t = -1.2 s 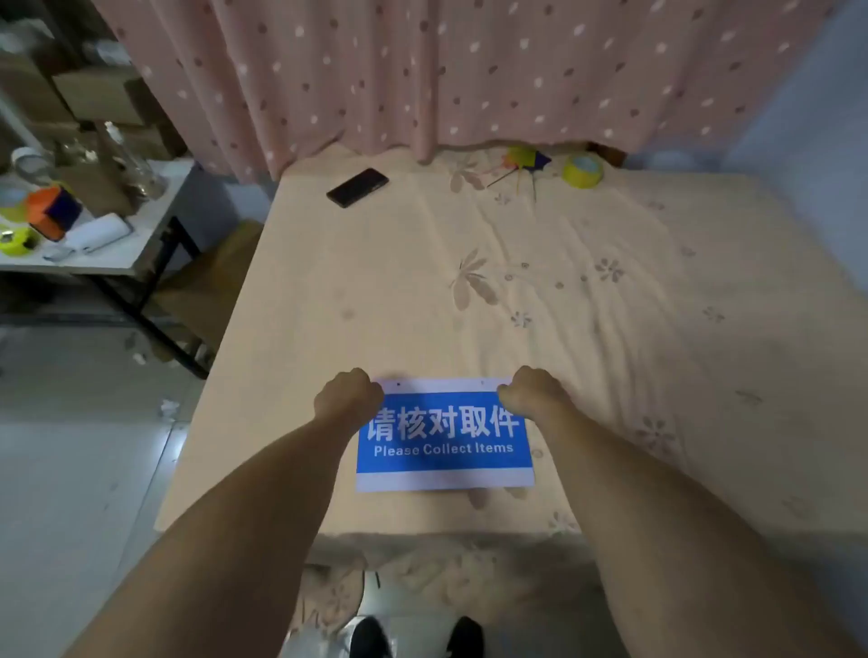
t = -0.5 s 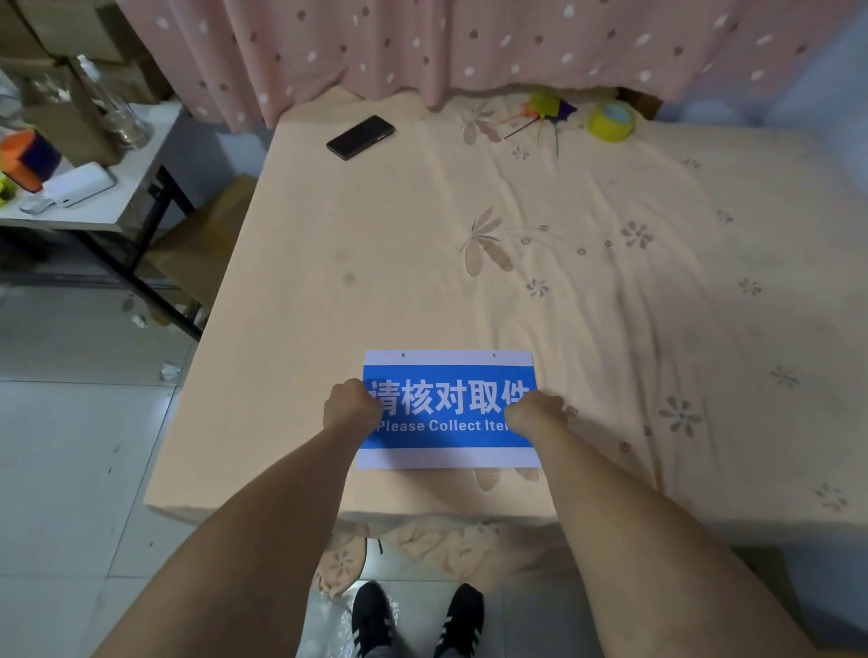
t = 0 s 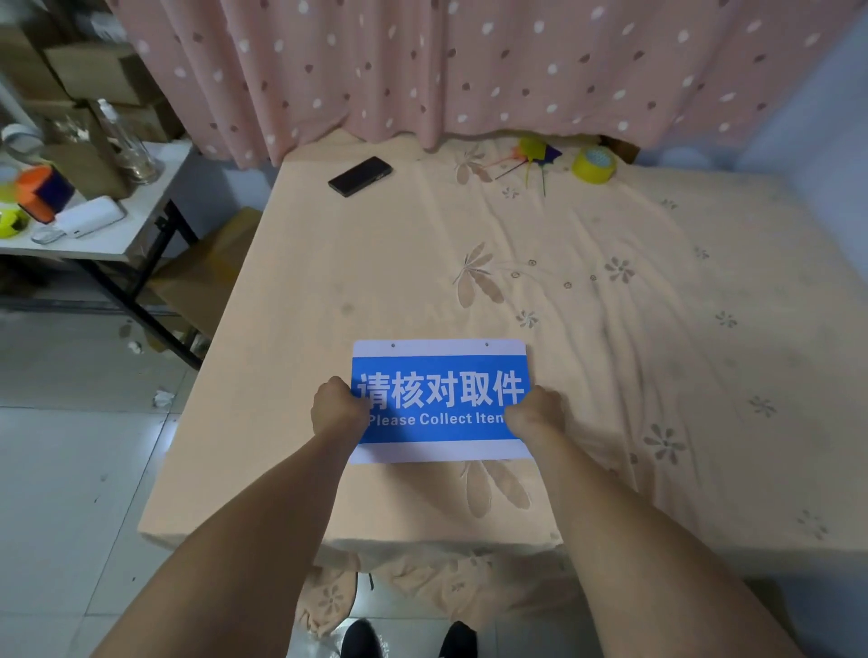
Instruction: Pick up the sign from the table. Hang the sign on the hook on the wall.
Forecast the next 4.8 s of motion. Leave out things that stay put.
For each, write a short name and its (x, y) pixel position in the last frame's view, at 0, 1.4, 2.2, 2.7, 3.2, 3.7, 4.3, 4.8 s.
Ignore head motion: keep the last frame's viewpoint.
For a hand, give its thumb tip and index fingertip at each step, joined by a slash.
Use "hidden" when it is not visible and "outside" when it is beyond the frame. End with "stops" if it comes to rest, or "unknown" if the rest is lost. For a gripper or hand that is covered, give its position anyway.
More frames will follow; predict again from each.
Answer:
blue and white sign: (439, 400) outside outside hidden hidden hidden hidden hidden
left hand: (355, 402)/(349, 402) outside outside unknown
right hand: (514, 410)/(520, 406) outside unknown

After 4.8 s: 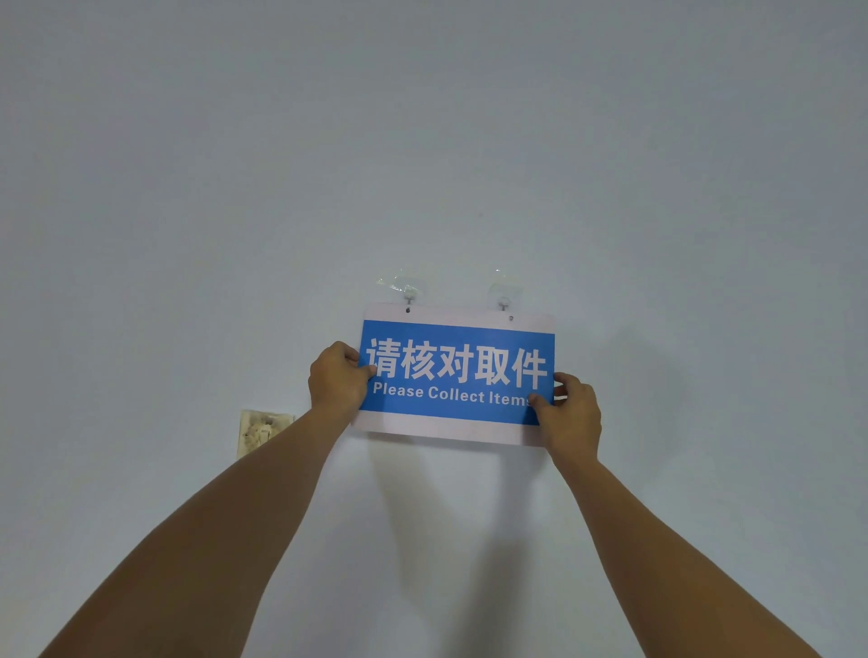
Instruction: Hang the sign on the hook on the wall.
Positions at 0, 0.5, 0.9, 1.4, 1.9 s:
right hand: (534, 393)/(556, 377) (542, 381)/(562, 363) (540, 377)/(556, 359) (527, 393)/(542, 377) (516, 404)/(529, 390)

